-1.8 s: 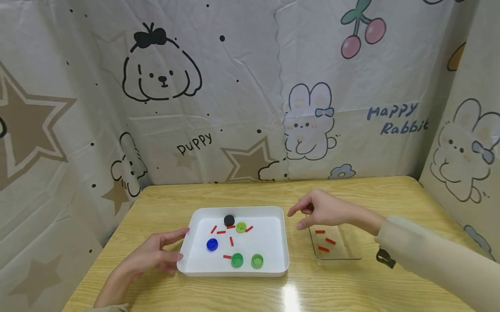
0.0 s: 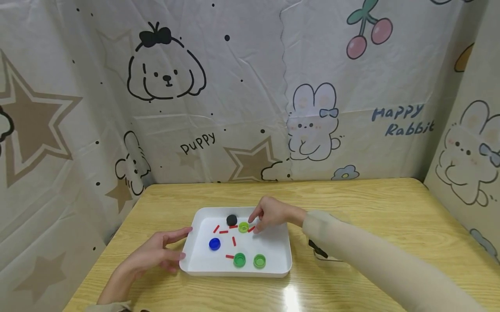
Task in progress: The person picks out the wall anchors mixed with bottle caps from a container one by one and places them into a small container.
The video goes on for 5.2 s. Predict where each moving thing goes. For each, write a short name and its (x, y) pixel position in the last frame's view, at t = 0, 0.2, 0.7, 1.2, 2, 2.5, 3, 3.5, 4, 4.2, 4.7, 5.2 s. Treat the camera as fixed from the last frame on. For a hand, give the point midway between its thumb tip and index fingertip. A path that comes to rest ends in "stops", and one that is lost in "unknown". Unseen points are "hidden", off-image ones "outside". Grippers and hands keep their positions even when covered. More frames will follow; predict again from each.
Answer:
red wall anchor: (252, 229) (252, 229) (252, 230) (253, 231) (256, 234) (257, 235) (255, 232) (260, 230) (275, 222) (282, 219) (300, 214) (320, 219)
right hand: (252, 225) (253, 225) (254, 228) (256, 229) (258, 230) (258, 231) (258, 229) (263, 228) (278, 221) (284, 219) (303, 214) (321, 219)

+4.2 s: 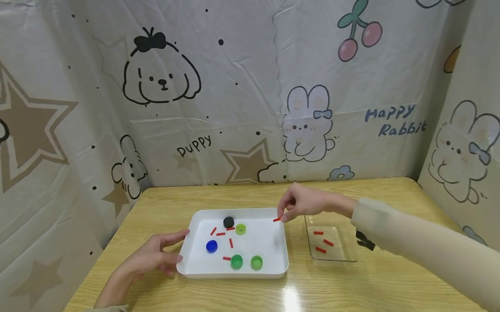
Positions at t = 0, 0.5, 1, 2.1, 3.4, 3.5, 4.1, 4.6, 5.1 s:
red wall anchor: (277, 219) (295, 214) (314, 219) (324, 229) (323, 243) (323, 243) (323, 243) (323, 243) hidden
right hand: (279, 219) (298, 214) (316, 219) (326, 227) (301, 226) (295, 227) (265, 228) (250, 231) (240, 237)

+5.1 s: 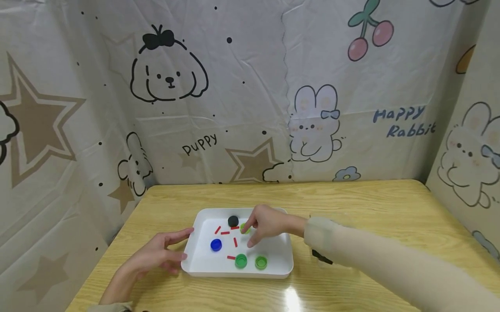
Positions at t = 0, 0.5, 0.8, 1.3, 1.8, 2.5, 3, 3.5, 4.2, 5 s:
right hand: (245, 237) (241, 236) (238, 233) (237, 238) (236, 242) (235, 243) (235, 243) (233, 243) (231, 244) (232, 238)

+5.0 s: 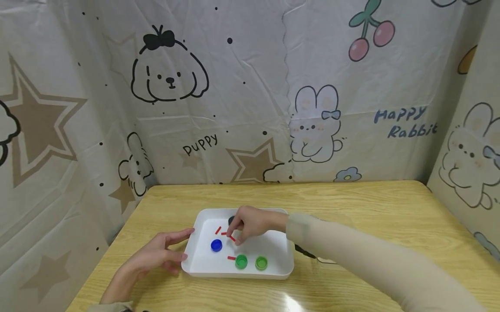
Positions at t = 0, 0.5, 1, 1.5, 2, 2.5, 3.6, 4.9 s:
red wall anchor: (233, 238) (242, 234) (254, 230) (270, 224) (289, 219) (312, 217) (337, 227) (341, 233)
right hand: (233, 238) (242, 235) (252, 231) (267, 225) (287, 220) (309, 217) (333, 226) (324, 223)

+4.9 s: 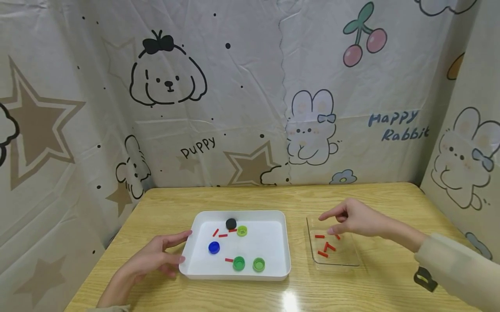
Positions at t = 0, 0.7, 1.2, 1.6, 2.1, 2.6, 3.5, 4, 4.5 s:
red wall anchor: (229, 260) (229, 260) (229, 260) (229, 260) (229, 260) (228, 260) (233, 252) (240, 250) (240, 250)
right hand: (320, 224) (282, 226) (258, 232) (240, 241) (227, 252) (225, 256) (233, 250) (240, 246) (240, 245)

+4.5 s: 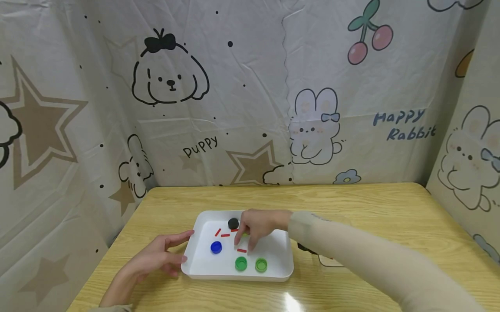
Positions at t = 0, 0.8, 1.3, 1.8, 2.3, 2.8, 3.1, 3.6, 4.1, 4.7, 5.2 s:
red wall anchor: (241, 250) (242, 250) (242, 250) (243, 251) (241, 245) (247, 237) (259, 233) (288, 226) (317, 229) (338, 234) (343, 237)
right hand: (242, 245) (241, 248) (241, 249) (241, 250) (241, 245) (247, 236) (258, 232) (286, 227) (312, 228) (333, 233) (337, 235)

